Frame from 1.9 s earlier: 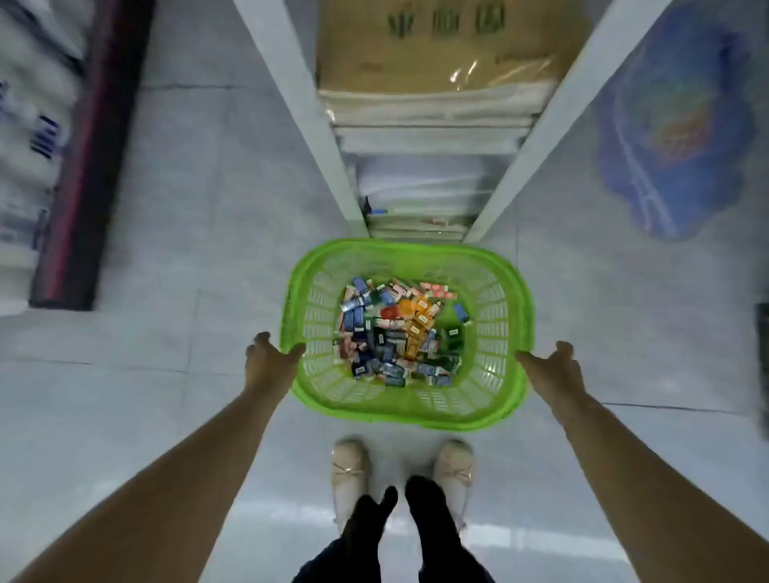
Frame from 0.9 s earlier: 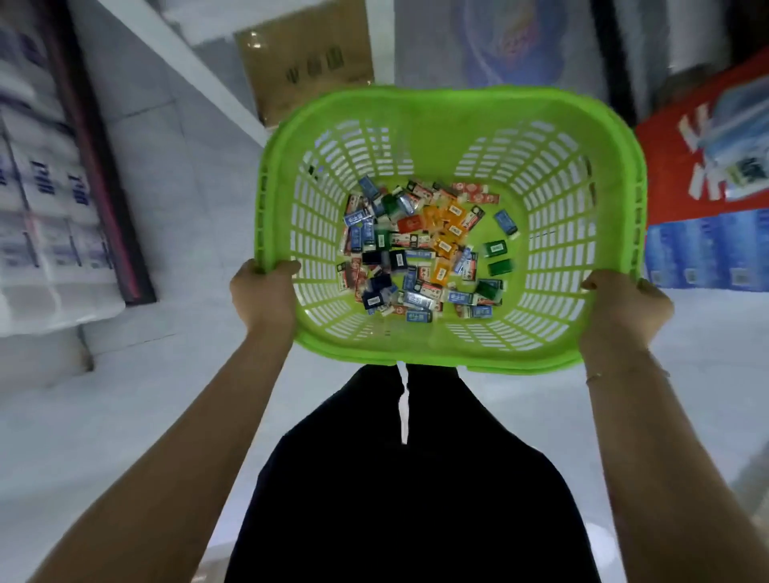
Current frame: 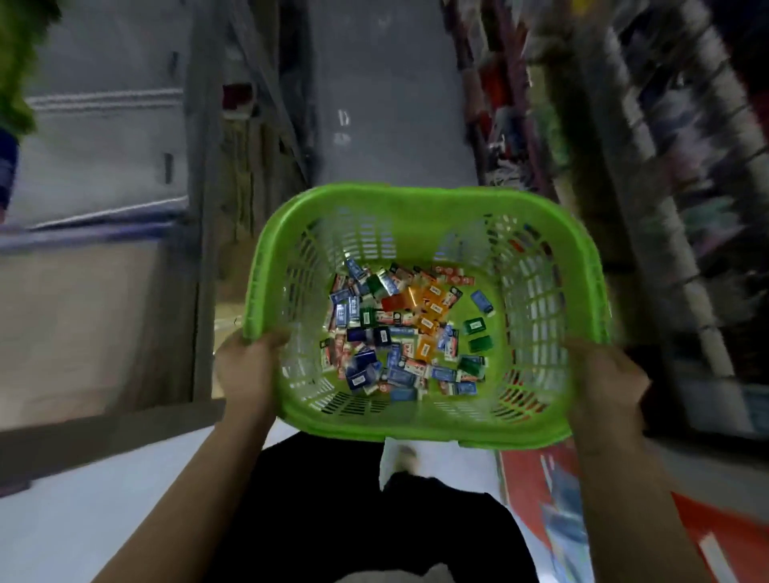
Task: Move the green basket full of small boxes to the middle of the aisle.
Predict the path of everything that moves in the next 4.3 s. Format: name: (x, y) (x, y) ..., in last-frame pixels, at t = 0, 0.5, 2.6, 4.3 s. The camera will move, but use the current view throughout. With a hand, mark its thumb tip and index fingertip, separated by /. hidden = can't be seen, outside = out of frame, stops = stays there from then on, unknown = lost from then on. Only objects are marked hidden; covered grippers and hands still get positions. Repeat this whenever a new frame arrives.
green plastic basket: (427, 315) (425, 38) outside (381, 3)
left hand: (287, 333)/(276, 332) (312, 60)/(299, 65) outside (421, 4)/(425, 7)
right hand: (557, 336)/(566, 341) (528, 42)/(536, 63) outside (346, 3)/(343, 8)

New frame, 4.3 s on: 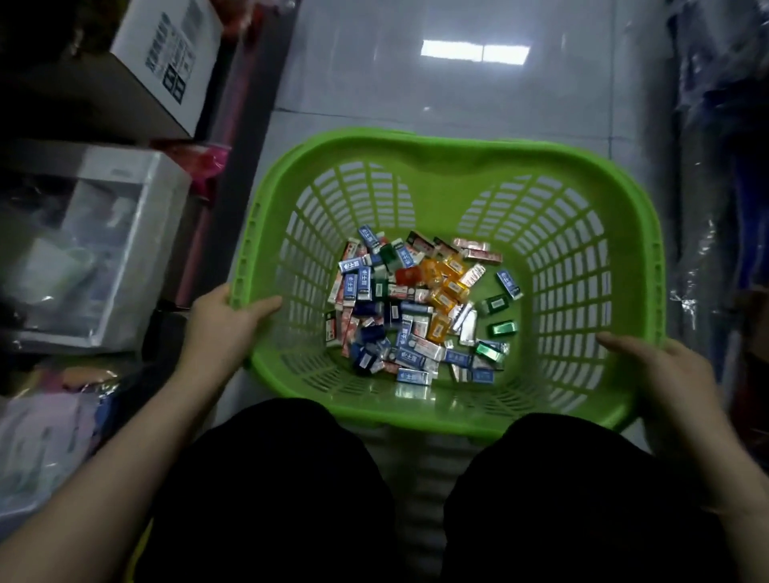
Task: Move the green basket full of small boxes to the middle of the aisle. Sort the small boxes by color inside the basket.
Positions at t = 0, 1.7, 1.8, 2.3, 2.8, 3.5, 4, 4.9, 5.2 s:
green plastic basket: (447, 284) (442, 317) stops
small orange box: (442, 301) (442, 301) (442, 301) (442, 301) (442, 301) (453, 274) hidden hidden (415, 280)
small dark blue box: (392, 313) (392, 313) (392, 313) (392, 313) (398, 311) (448, 303) (465, 282) hidden hidden
small green box: (389, 256) (389, 256) (383, 248) (432, 266) (477, 283) stops
left hand: (280, 299)/(269, 290) (390, 288)/(374, 280) (400, 247)/(383, 245) (428, 286)/(398, 288) (404, 339)/(398, 314) (457, 306)/(446, 294) (473, 269)/(464, 282) (437, 281)/(436, 262) (435, 264)/(428, 257)
right hand: (596, 336)/(603, 327) (482, 287)/(486, 274) (427, 298)/(440, 292) (480, 276)/(487, 270) (465, 284)/(466, 266) (497, 290)/(500, 260) (480, 300)/(454, 272) (481, 281)/(471, 247) (472, 284)/(463, 248)

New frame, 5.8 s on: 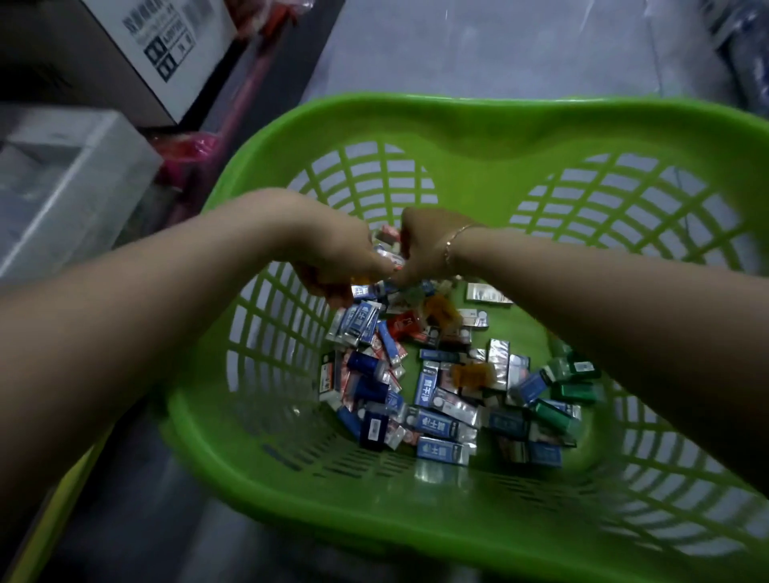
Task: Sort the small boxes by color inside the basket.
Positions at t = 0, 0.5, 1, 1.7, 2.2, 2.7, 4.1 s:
small orange box: (440, 313) (438, 308) (540, 275) (548, 293) stops
left hand: (392, 267)/(364, 283) (419, 297)/(428, 281) (531, 312)/(512, 307) (493, 290)/(489, 281) (498, 308)/(491, 291) (519, 296)/(521, 284) (493, 390)/(477, 366)
right hand: (390, 285)/(403, 251) (437, 323)/(457, 312) (536, 281)/(545, 264) (562, 306)/(553, 278) (587, 312)/(585, 298) (573, 300)/(587, 303) (509, 391)/(520, 375)

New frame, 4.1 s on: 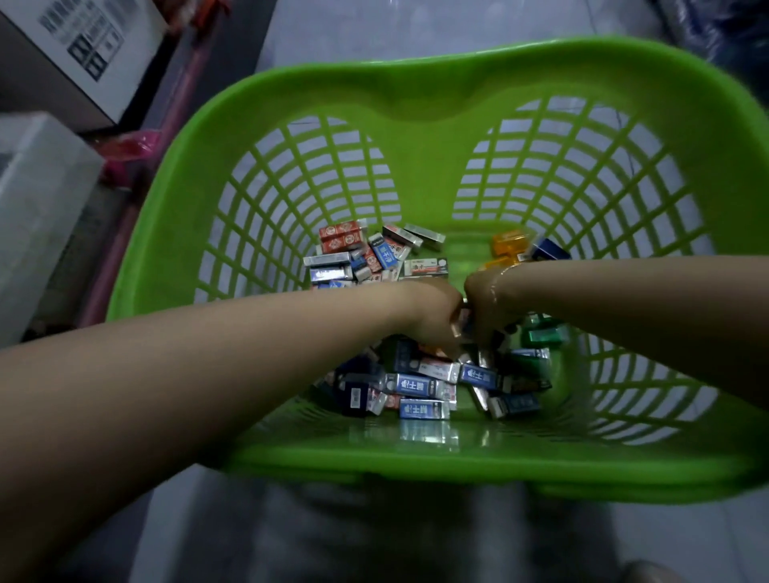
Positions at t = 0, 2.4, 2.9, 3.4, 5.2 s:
small red box: (376, 304) (376, 304) hidden hidden (478, 334)
left hand: (464, 344)/(448, 326) (321, 290)/(328, 270) (385, 298)/(389, 290) (435, 365)/(448, 348) (322, 356)/(319, 341)
right hand: (481, 344)/(487, 326) (399, 278)/(392, 263) unknown

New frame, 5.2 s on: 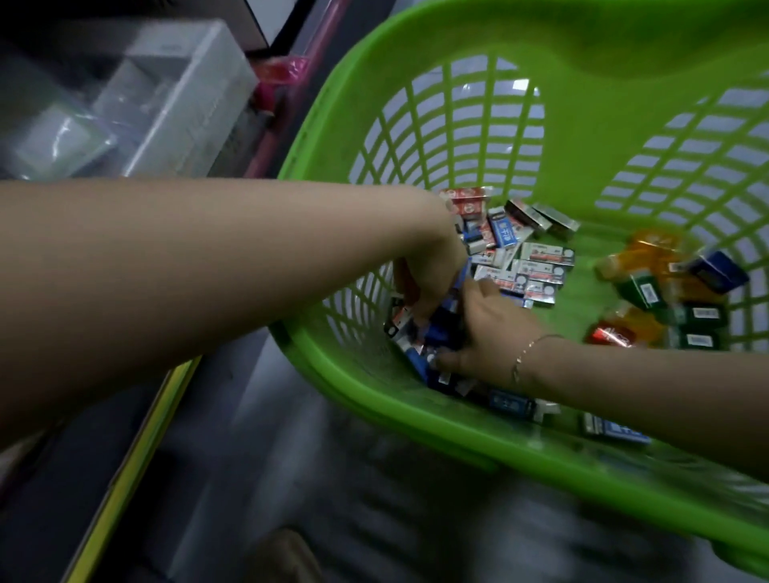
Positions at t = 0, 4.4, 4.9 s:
left hand: (423, 319)/(419, 303) (435, 256)/(433, 243) (408, 242)/(422, 222)
right hand: (426, 364)/(453, 289) (467, 199)/(456, 205) (516, 225)/(500, 190)

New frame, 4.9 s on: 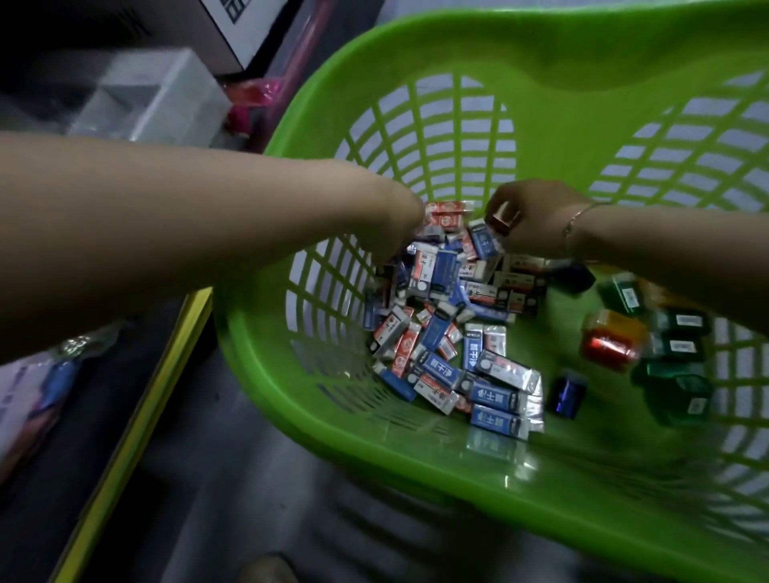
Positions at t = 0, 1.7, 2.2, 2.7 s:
left hand: (386, 257)/(400, 236) (423, 290)/(455, 226) (438, 221)/(444, 212) (492, 413)/(516, 390)
right hand: (494, 237)/(477, 202) (450, 400)/(401, 309) (520, 257)/(509, 249) (582, 415)/(562, 389)

